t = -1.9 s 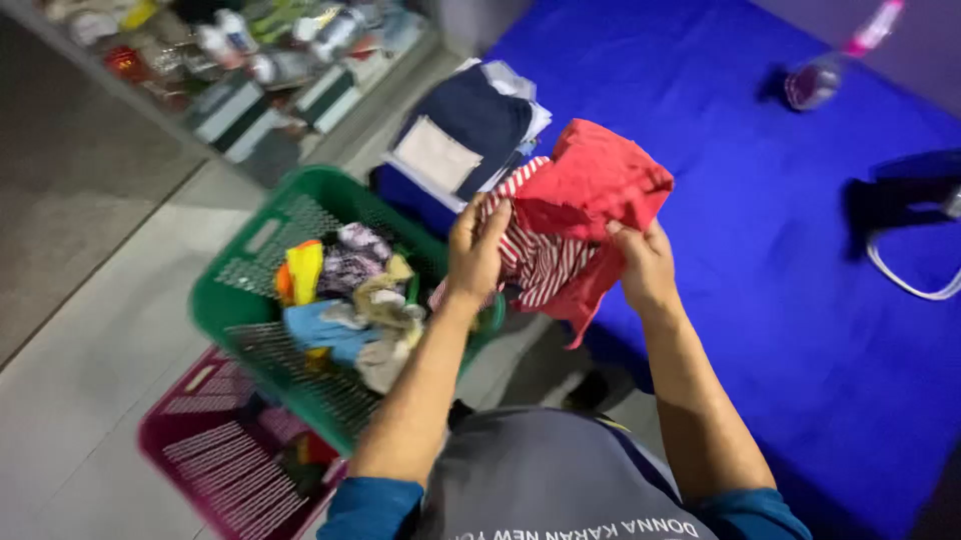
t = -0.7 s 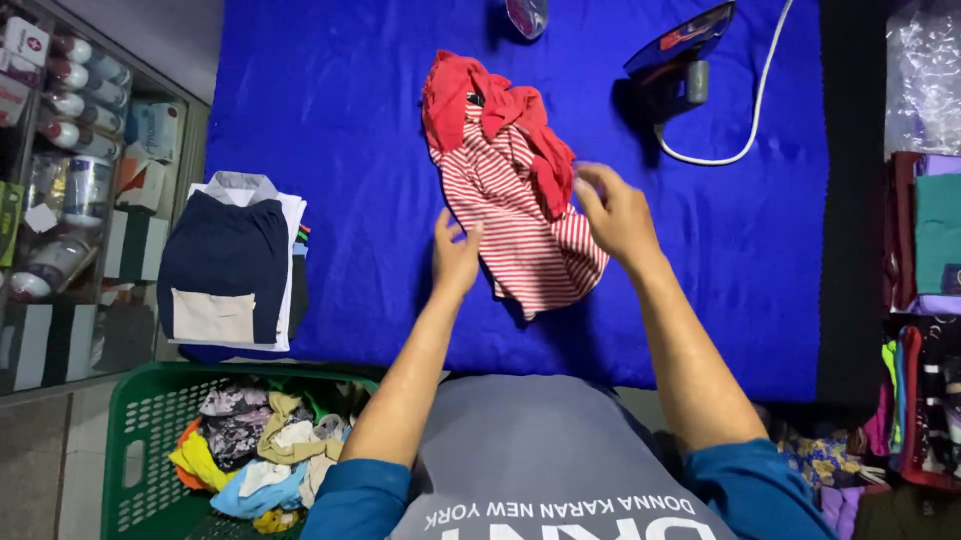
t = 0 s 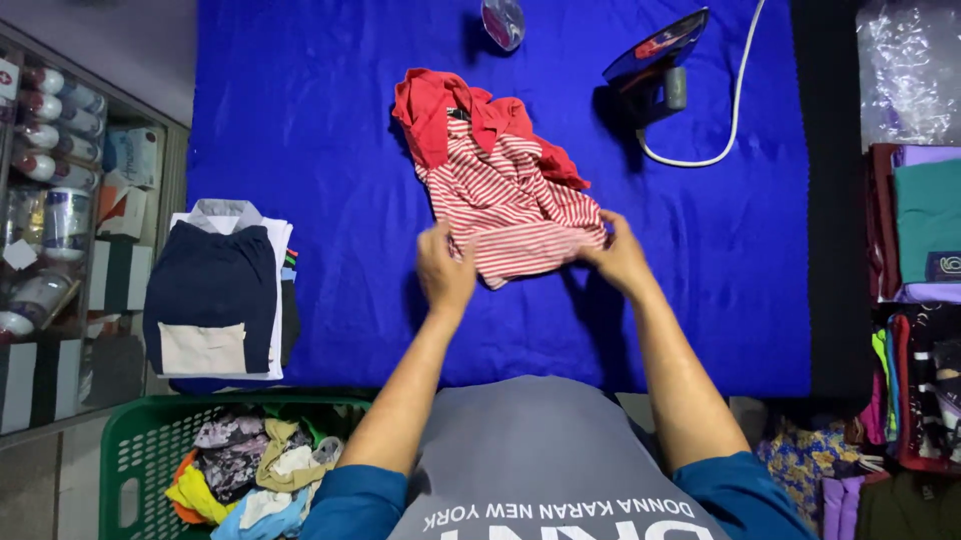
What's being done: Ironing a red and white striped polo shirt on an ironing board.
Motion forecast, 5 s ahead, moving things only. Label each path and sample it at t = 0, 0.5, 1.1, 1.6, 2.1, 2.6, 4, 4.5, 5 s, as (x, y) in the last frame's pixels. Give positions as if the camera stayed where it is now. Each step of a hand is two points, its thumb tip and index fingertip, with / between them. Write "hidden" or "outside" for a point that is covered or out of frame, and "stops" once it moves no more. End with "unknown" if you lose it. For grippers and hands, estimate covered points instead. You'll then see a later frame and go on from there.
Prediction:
red and white striped polo shirt: (493, 180) (491, 176) (490, 185) (505, 229) (524, 219) (508, 236) (534, 273) (515, 271) (532, 253)
left hand: (476, 239)/(446, 220) (502, 243)/(501, 236) (503, 244)/(506, 231) (496, 243)/(499, 222) (509, 242)/(503, 218) (506, 234)/(501, 214) (505, 239)/(523, 224) (485, 222)/(521, 225) (479, 239)/(466, 217)
right hand: (580, 241)/(603, 210) (579, 236)/(594, 215) (545, 248)/(553, 224) (564, 239)/(574, 210) (555, 229)/(571, 181) (542, 267)/(546, 240) (569, 222)/(556, 211) (570, 216)/(589, 198) (609, 206)/(589, 201)

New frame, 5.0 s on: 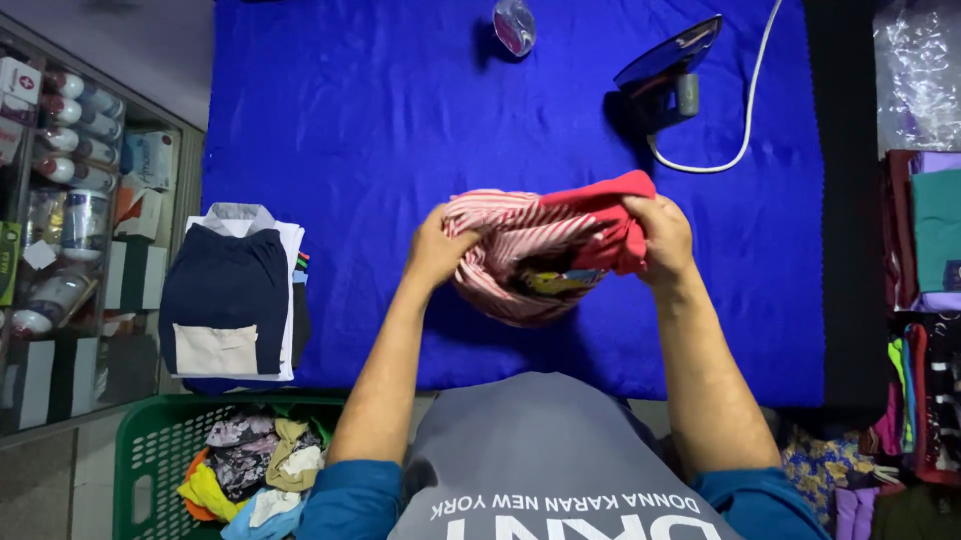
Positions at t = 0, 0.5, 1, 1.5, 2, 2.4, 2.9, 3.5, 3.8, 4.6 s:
red and white striped polo shirt: (544, 249) (580, 228) (534, 229) (509, 230) (523, 240) (528, 239) (526, 246) (512, 232) (531, 240) (515, 218)
left hand: (490, 234)/(478, 212) (511, 248)/(518, 242) (479, 211)/(498, 203) (446, 197)/(472, 186) (511, 261)/(512, 232) (502, 232)/(510, 211) (519, 269)/(527, 228) (478, 212)/(508, 204) (521, 251)/(539, 249) (477, 200)/(517, 190)
right hand: (623, 203)/(603, 197) (667, 186)/(634, 173) (536, 265)/(546, 237) (531, 274)/(542, 267) (572, 207)/(574, 211) (588, 195)/(585, 207) (560, 219)/(566, 222) (570, 235)/(574, 210) (586, 201)/(570, 200) (542, 258)/(551, 253)

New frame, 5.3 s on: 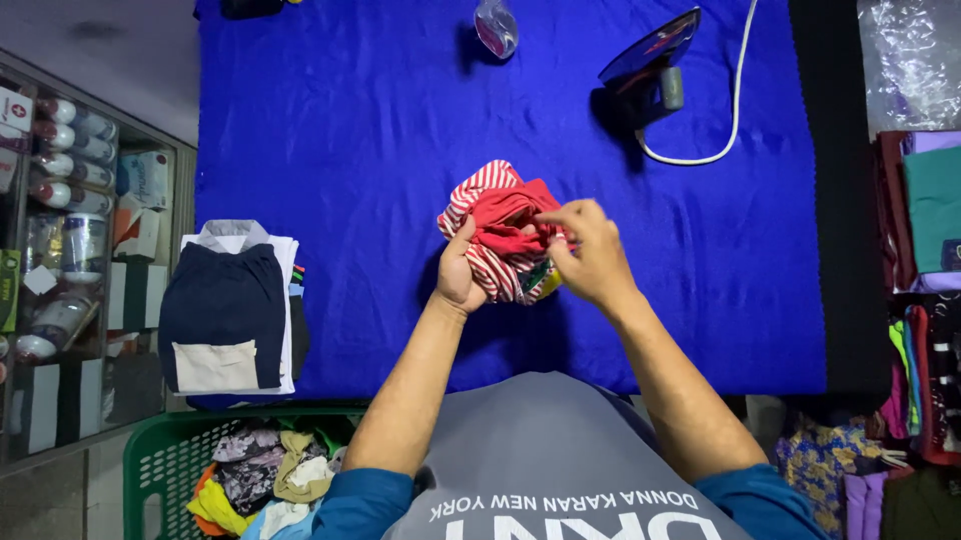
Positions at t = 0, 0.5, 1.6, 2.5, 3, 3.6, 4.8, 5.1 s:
red and white striped polo shirt: (503, 231) (524, 212) (496, 243) (497, 242) (507, 250) (497, 247) (489, 229) (485, 229)
left hand: (469, 215)/(511, 202) (478, 209)/(480, 197) (531, 247)/(537, 244) (531, 255)/(534, 248) (501, 244)/(493, 230) (513, 236)/(513, 228) (458, 229)/(470, 214) (416, 220)/(435, 200)
right hand: (549, 247)/(541, 223) (608, 185)/(601, 195) (539, 254)/(536, 239) (548, 273)/(555, 268) (570, 240)/(563, 238) (539, 241)/(538, 227) (560, 217)/(574, 190) (588, 209)/(585, 207)

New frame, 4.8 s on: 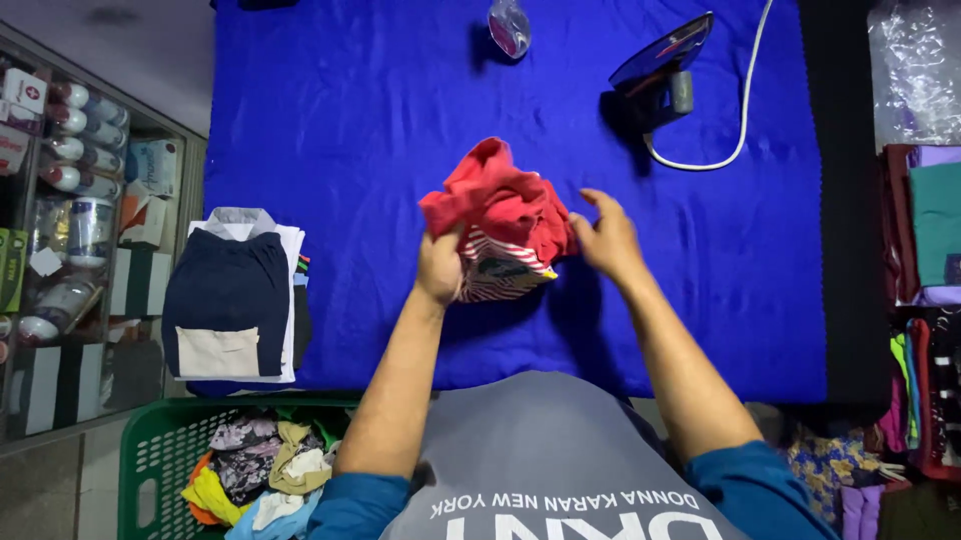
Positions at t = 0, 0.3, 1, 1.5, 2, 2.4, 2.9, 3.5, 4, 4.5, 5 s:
red and white striped polo shirt: (500, 222) (496, 222) (536, 239) (539, 263) (542, 259) (541, 260) (550, 257) (545, 264) stops
left hand: (470, 220)/(482, 206) (429, 210)/(448, 190) (489, 261)/(476, 247) (477, 262)/(474, 259) (558, 253)/(537, 235) (519, 227)/(518, 215) (510, 231)/(498, 232) (498, 228)/(507, 243) (488, 231)/(503, 241) (488, 253)/(470, 259) (474, 234)/(493, 232)
right hand: (571, 214)/(587, 187) (599, 208)/(596, 205) (573, 279)/(588, 258) (611, 218)/(612, 233) (571, 253)/(605, 247) (628, 261)/(629, 260) (564, 256)/(581, 254) (634, 248)/(608, 239) (621, 228)/(604, 240) (606, 238)/(605, 249) (629, 233)/(631, 226)

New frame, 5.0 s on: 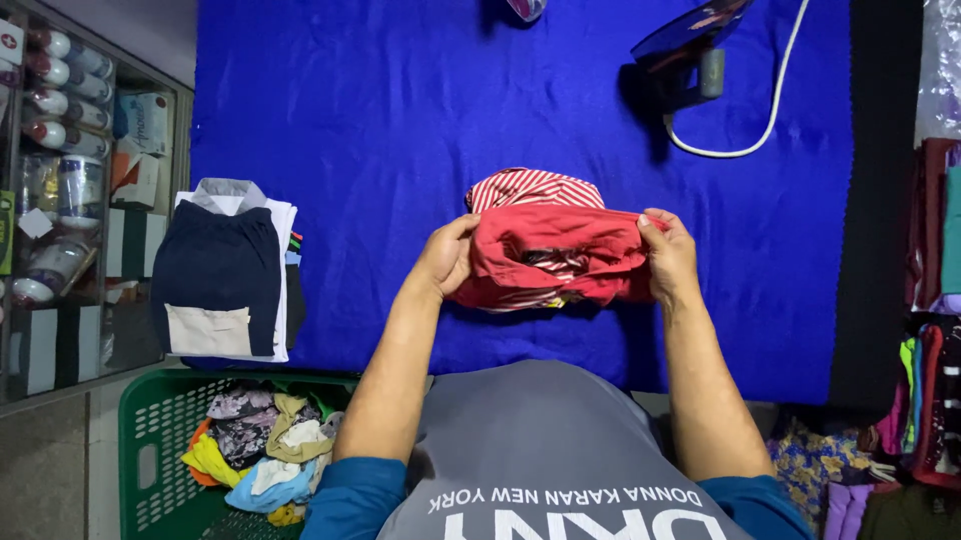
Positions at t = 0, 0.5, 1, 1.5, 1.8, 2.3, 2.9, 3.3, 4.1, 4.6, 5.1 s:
red and white striped polo shirt: (548, 243) (550, 243) (544, 244) (551, 244) (563, 242) (627, 217) (459, 133) (441, 161) (469, 156) (474, 165) (482, 169)
left hand: (479, 215)/(499, 213) (495, 235)/(483, 234) (489, 222)/(484, 215) (472, 243)/(469, 221) (521, 268)/(516, 260) (568, 288)/(561, 262) (446, 235)/(441, 228) (408, 241)/(389, 239) (441, 255)/(423, 252) (418, 276)/(422, 277) (435, 269)/(420, 278)
right hand: (640, 217)/(642, 211) (635, 226)/(636, 213) (594, 226)/(601, 215) (550, 217)/(559, 221) (550, 192)/(552, 228) (784, 216)/(799, 185) (375, 135)/(363, 82) (519, 233)/(556, 181) (483, 249)/(483, 231) (475, 261)/(469, 245) (486, 290)/(475, 278)

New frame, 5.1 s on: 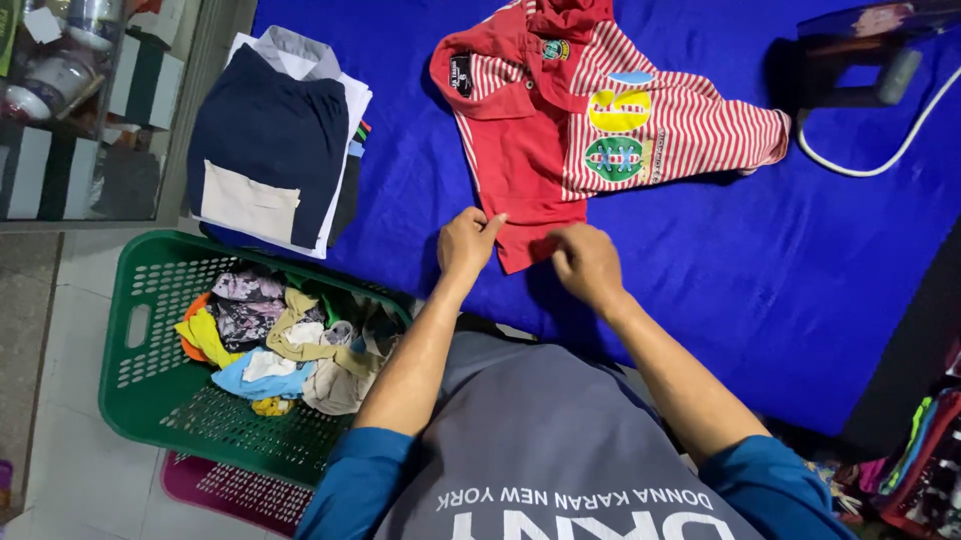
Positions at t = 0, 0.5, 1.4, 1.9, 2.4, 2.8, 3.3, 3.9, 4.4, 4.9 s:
red and white striped polo shirt: (589, 123) (589, 111) (615, 129) (606, 138) (639, 143) (606, 185) outside (619, 112) (608, 146) (613, 148)
left hand: (502, 216)/(481, 221) (559, 250)/(552, 219) (522, 151)/(502, 118) (494, 161)/(451, 144) (482, 144)/(476, 138) (489, 236)/(482, 225) outside (477, 201)/(476, 190) (479, 235)/(457, 226) (478, 218)/(462, 192)
right hand: (554, 252)/(549, 238) (628, 209)/(653, 191) (808, 179)/(815, 172) (749, 186)/(751, 192) (860, 222)/(843, 222) (723, 280)/(726, 298) outside (748, 245)/(739, 247) (729, 276)/(740, 287) (736, 271)/(747, 276)

